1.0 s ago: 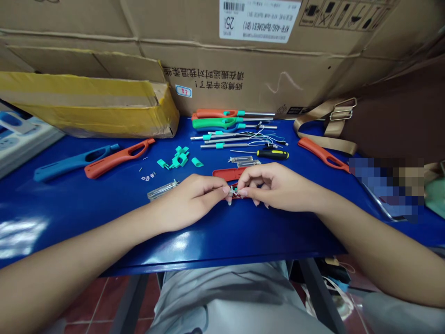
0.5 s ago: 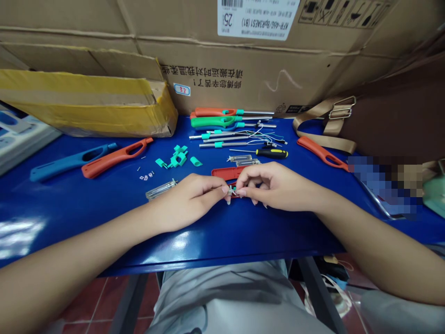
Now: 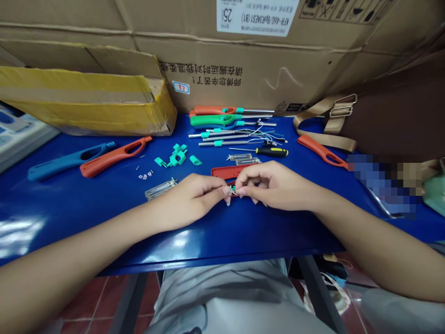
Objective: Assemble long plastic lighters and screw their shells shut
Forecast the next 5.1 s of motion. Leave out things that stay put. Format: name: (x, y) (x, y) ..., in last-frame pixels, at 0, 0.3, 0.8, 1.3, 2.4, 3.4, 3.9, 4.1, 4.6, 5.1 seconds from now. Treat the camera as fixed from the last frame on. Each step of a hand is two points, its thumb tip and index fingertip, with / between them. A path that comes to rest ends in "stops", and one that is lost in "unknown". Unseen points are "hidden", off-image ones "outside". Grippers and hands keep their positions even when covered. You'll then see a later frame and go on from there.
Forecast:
left hand: (233, 189)/(229, 205) (234, 190)/(230, 208) (235, 190)/(231, 208) (235, 193)/(231, 209) (233, 190)/(228, 204) (212, 196)/(216, 195) (219, 192)/(220, 194) (219, 197)/(219, 195) (218, 192)/(220, 193) (220, 194)/(221, 192)
right hand: (237, 192)/(238, 196) (237, 193)/(237, 198) (237, 193)/(237, 199) (239, 195)/(236, 201) (236, 190)/(233, 196) (242, 181)/(238, 184) (236, 188)/(231, 187) stops

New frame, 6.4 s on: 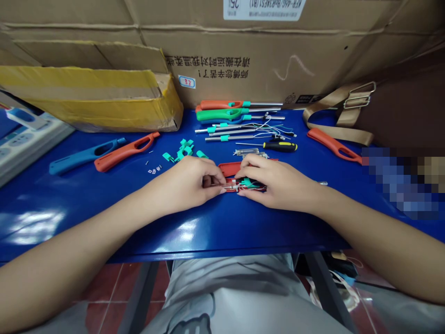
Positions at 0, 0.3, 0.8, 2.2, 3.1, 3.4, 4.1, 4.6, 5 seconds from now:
red lighter body with mechanism and metal tube: (235, 186) (234, 187) (235, 187) (232, 184) (233, 185) (233, 184) (234, 184) (241, 183) (246, 183)
left hand: (225, 189)/(228, 188) (223, 190)/(226, 187) (226, 189)/(225, 188) (215, 183)/(213, 184) (222, 189)/(221, 185) (225, 184)/(223, 184) (224, 183)/(222, 183) (230, 182)/(239, 180) (236, 190)/(243, 190)
right hand: (241, 192)/(236, 184) (242, 193)/(237, 184) (239, 190)/(234, 184) (253, 183)/(253, 186) (257, 186)/(256, 188) (253, 185)/(257, 188) (253, 186)/(258, 187) (261, 182)/(256, 186) (268, 181)/(256, 187)

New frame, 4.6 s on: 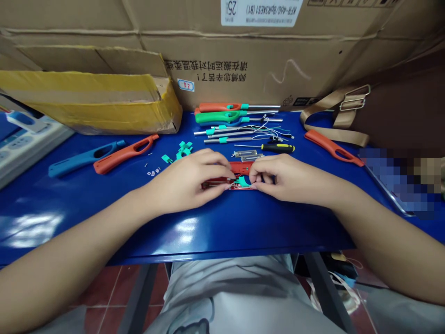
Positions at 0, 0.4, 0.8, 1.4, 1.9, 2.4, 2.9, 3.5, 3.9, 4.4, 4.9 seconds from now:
red lighter shell cover: (240, 168) (240, 168) (240, 168) (240, 168) (240, 168) (240, 168) (238, 167) (241, 168) (232, 173) (230, 182) (230, 183)
left hand: (228, 184)/(237, 181) (234, 192)/(241, 192) (234, 191)/(241, 192) (233, 191)/(244, 191) (234, 191)/(244, 191) (234, 191)/(243, 191) (220, 168)/(223, 170) (219, 175)/(226, 160) (214, 184)/(219, 171) (214, 190)/(219, 179) (216, 191)/(219, 180)
right hand: (259, 184)/(254, 188) (266, 183)/(254, 188) (265, 183)/(259, 188) (267, 183)/(261, 187) (265, 186)/(261, 187) (258, 184)/(257, 187) (258, 175)/(257, 174) (249, 156)/(259, 167) (246, 181)/(243, 167) (246, 190)/(242, 177) (247, 189)/(245, 178)

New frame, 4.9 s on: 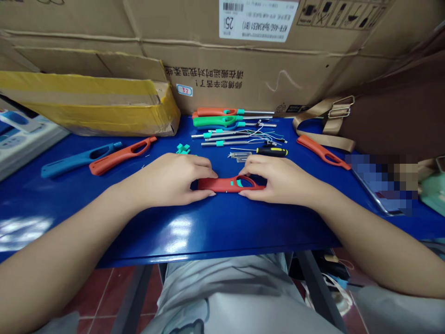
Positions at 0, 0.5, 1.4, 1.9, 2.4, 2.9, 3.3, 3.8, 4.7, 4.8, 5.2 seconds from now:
red lighter body with mechanism and metal tube: (230, 189) (231, 185) (231, 177) (230, 174) (232, 178) (209, 146) (220, 157) (224, 161) (230, 169) (235, 173) (237, 183)
red lighter shell cover: (227, 184) (229, 180) (229, 174) (228, 171) (230, 175) (207, 143) (218, 154) (222, 157) (229, 167) (234, 170) (235, 180)
left hand: (213, 192)/(216, 181) (210, 189)/(214, 183) (217, 184)/(209, 184) (230, 166)/(231, 170) (226, 184)/(237, 176) (197, 148)/(203, 143) (209, 160)/(213, 154) (218, 164)/(218, 157) (228, 174)/(230, 167) (226, 173)/(235, 170) (224, 189)/(237, 177)
right hand: (243, 191)/(241, 180) (246, 189)/(243, 183) (247, 181)/(246, 180) (240, 184)/(233, 165) (242, 183)/(238, 182) (270, 164)/(274, 157) (255, 170)/(257, 169) (254, 169)/(253, 169) (252, 178)/(259, 178) (254, 181)/(261, 179) (259, 175)/(264, 166)

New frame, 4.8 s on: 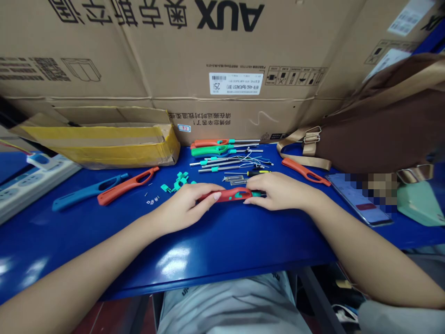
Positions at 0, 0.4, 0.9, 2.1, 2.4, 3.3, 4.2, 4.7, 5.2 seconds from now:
red lighter body with mechanism and metal tube: (229, 196) (231, 204) (236, 209) (237, 212) (243, 213) (247, 208) stops
red lighter shell cover: (227, 193) (230, 202) (235, 208) (236, 210) (242, 211) (245, 208) stops
black and yellow screwdriver: (256, 173) (256, 173) (253, 168) (185, 185) (195, 171) (250, 171) (258, 169) (257, 171) (247, 179)
left hand: (221, 197)/(229, 193) (220, 211)/(231, 199) (222, 217)/(225, 208) (228, 222)/(236, 206) (231, 225)/(237, 209) (235, 223)/(233, 206) (231, 206)/(232, 209) (232, 209)/(235, 212) (232, 214)/(235, 216)
right hand: (246, 202)/(253, 199) (250, 196)/(255, 187) (252, 172)/(252, 170) (193, 187)/(187, 184) (206, 173)/(207, 166) (255, 142)/(257, 158) (264, 137)/(269, 155) (261, 141)/(266, 158) (252, 156)/(252, 160)

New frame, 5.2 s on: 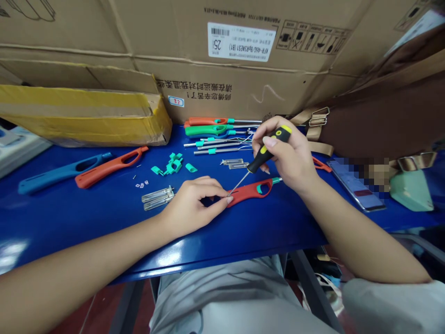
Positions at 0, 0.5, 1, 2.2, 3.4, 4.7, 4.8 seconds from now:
black and yellow screwdriver: (260, 159) (259, 160) (256, 172) (252, 166) (249, 168) stops
left hand: (232, 199)/(234, 202) (237, 210)/(237, 189) (234, 207)/(236, 191) stops
right hand: (263, 132)/(259, 139) (257, 137)/(258, 145) (253, 156)/(259, 162) (246, 170)/(241, 137) (253, 165)/(238, 145) (251, 169)/(234, 135) (249, 168)/(235, 137)

